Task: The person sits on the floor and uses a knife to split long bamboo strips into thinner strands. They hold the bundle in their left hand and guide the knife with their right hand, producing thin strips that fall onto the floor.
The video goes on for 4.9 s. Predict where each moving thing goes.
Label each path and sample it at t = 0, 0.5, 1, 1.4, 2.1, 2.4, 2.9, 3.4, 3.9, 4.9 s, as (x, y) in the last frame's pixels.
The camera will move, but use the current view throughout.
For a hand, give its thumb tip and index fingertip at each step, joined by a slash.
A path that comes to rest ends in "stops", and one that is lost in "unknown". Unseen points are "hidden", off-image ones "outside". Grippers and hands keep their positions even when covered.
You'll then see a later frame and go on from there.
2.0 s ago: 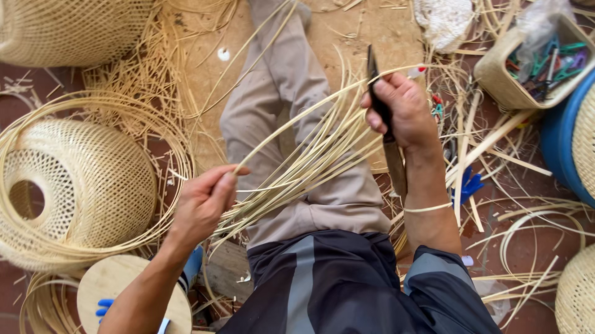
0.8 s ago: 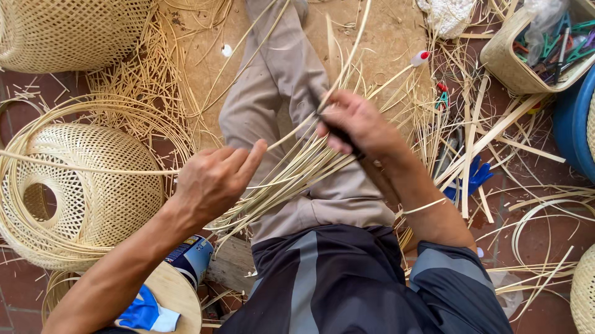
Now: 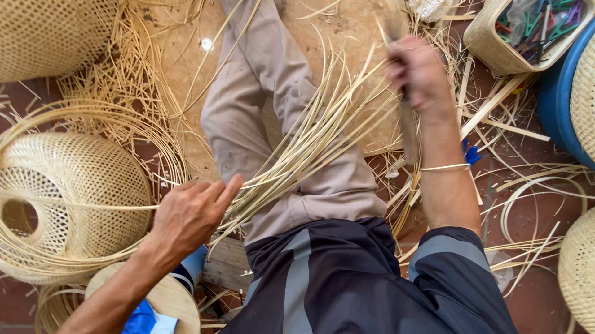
dark-bladed knife: (405, 97) (448, 155) (399, 151) (301, 167) (300, 156) (294, 161) (298, 167) (396, 95) (413, 120) (376, 130)
long thin bamboo strip: (223, 193) (244, 52) hidden hidden hidden hidden hidden hidden hidden hidden
long thin bamboo strip: hidden hidden (321, 72) (338, 65) outside (354, 43) (370, 45) (371, 54) (261, 36) (266, 151)
left hand: (219, 195)/(234, 173) (259, 76)/(251, 52) (262, 141)/(261, 134) (231, 149)/(229, 143) (217, 126)/(225, 118) (253, 148)/(261, 142) (250, 158)/(263, 155) (223, 179)/(236, 176) (213, 142)/(214, 138) (250, 158)/(262, 139)
right hand: (397, 47)/(401, 55) (452, 117)/(461, 106) (393, 118)/(386, 112) (284, 154)/(270, 121) (282, 141)/(267, 114) (272, 150)/(265, 134) (273, 147)/(265, 132) (388, 55)/(381, 59) (423, 65)/(416, 79) (357, 91)/(352, 93)

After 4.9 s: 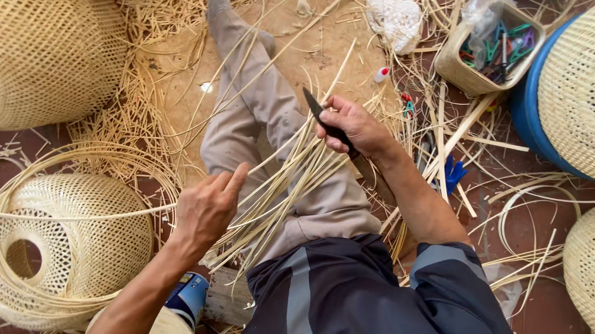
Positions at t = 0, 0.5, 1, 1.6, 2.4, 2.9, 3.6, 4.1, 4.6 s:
dark-bladed knife: (348, 146) (370, 127) (304, 177) (329, 137) (317, 172) (329, 147) (330, 162) (341, 151) (394, 124)
long thin bamboo strip: (246, 174) (283, 42) (223, 136) (292, 123) (257, 170) (259, 170) (240, 185) (238, 191) (232, 200)
left hand: (232, 182)/(242, 164) (162, 152)/(154, 134) (196, 145)/(199, 131) (236, 167)/(235, 148) (233, 187)/(242, 165) (223, 190)/(226, 185) (230, 194)/(233, 183) (232, 196)/(235, 191) (203, 236)/(215, 217)
right hand: (326, 112)/(322, 114) (362, 84)/(357, 95) (283, 149)/(263, 142) (323, 111)/(312, 110) (297, 150)/(288, 145) (327, 115)/(322, 116) (314, 137)/(309, 131) (320, 124)/(317, 124) (389, 86)/(387, 94)

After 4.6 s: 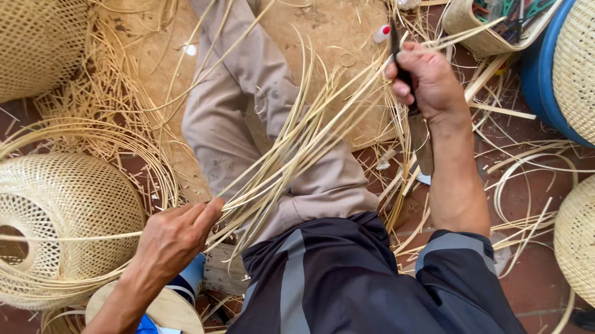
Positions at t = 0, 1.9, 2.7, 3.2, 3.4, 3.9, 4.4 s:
dark-bladed knife: (410, 100) (434, 129) (338, 161) (312, 154) (284, 162) (268, 183) (292, 154)
long thin bamboo strip: (232, 186) (185, 81) hidden hidden hidden hidden hidden
long thin bamboo strip: hidden hidden (285, 84) (293, 60) (286, 36) (287, 46) (311, 61)
left hand: (203, 223)/(215, 204) (222, 80)/(221, 79) (243, 150)/(243, 143) (217, 143)/(214, 133) (195, 132)/(191, 120) (203, 159)/(211, 151) (220, 183)/(231, 172)
right hand: (407, 56)/(405, 65) (448, 96)/(443, 93) (325, 139)/(314, 131) (292, 131)/(285, 98) (279, 137)/(266, 100) (250, 166)/(235, 130) (273, 128)/(266, 112)

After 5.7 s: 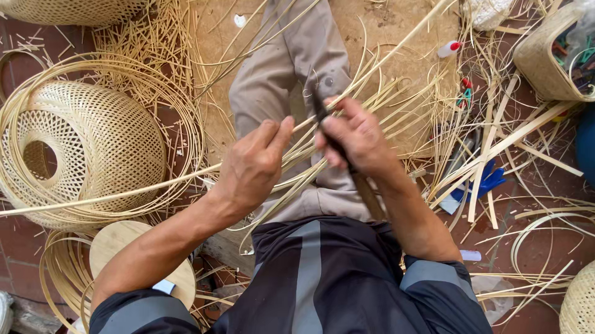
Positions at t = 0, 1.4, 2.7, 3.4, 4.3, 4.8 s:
dark-bladed knife: (346, 158) (539, 106) (370, 151) (389, 118) (569, 123) (441, 168)
long thin bamboo strip: (256, 151) (253, 125) outside (409, 45) (439, 82) (400, 109)
left hand: (275, 143)/(287, 117) (200, 162)/(205, 155) (214, 50)/(227, 21) (271, 150)/(282, 133) (287, 148)/(298, 132) unknown
right hand: (328, 119)/(321, 105) (565, 40)/(545, 40) (359, 124)/(338, 95) (370, 80)/(363, 73) (589, 69)/(576, 71) (455, 115)/(443, 117)

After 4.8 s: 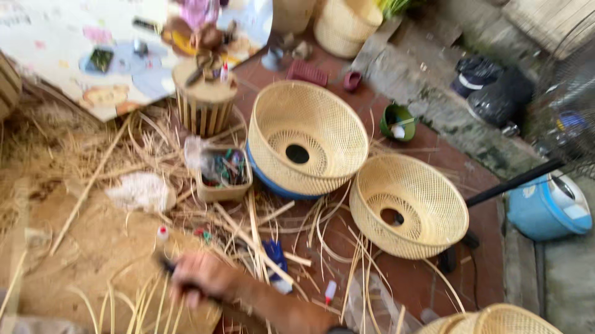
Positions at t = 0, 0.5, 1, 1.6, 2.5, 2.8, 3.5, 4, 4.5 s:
dark-bladed knife: (212, 297) (135, 333) (228, 244) (248, 240) (200, 247) (195, 264) (178, 315) outside outside
long thin bamboo strip: (125, 312) outside outside outside hidden hidden hidden hidden hidden
long thin bamboo strip: hidden hidden hidden hidden outside outside (103, 261) (165, 226) (146, 261)
right hand: (179, 268)/(175, 275) (136, 324)/(137, 327) (193, 222)/(187, 225) (230, 211)/(230, 214) (186, 255)/(184, 246) (188, 253)/(182, 243) unknown

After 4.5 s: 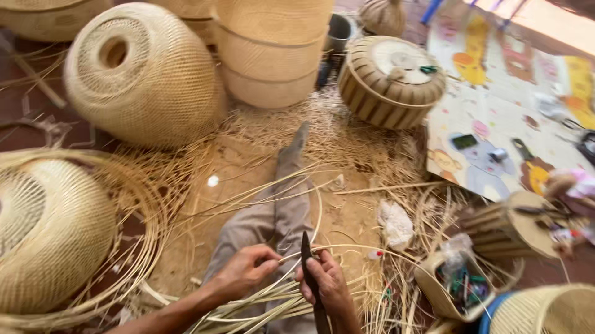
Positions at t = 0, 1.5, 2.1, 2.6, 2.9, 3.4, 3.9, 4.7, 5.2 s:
dark-bladed knife: (313, 288) (358, 262) (362, 254) (391, 241) (407, 234) (353, 262) (323, 263) (337, 253) (329, 268)
long thin bamboo strip: (372, 248) (318, 212) (270, 256) (205, 258) (236, 215) (309, 134) (302, 94) (263, 218) (244, 227)
left hand: (276, 261)/(279, 261) (289, 231)/(294, 234) (283, 262)/(282, 259) (227, 261)/(224, 260) (269, 223)/(270, 221) (315, 231)/(314, 206) (282, 183)/(286, 175) (265, 221)/(278, 214) (268, 233)/(280, 225)
right hand: (312, 256)/(306, 247) (360, 251)/(354, 237) (361, 243)/(355, 236) (399, 236)/(395, 241) (375, 224)/(375, 223) (343, 234)/(348, 231) (335, 227)/(322, 215) (337, 221)/(333, 220) (325, 231)/(323, 228)

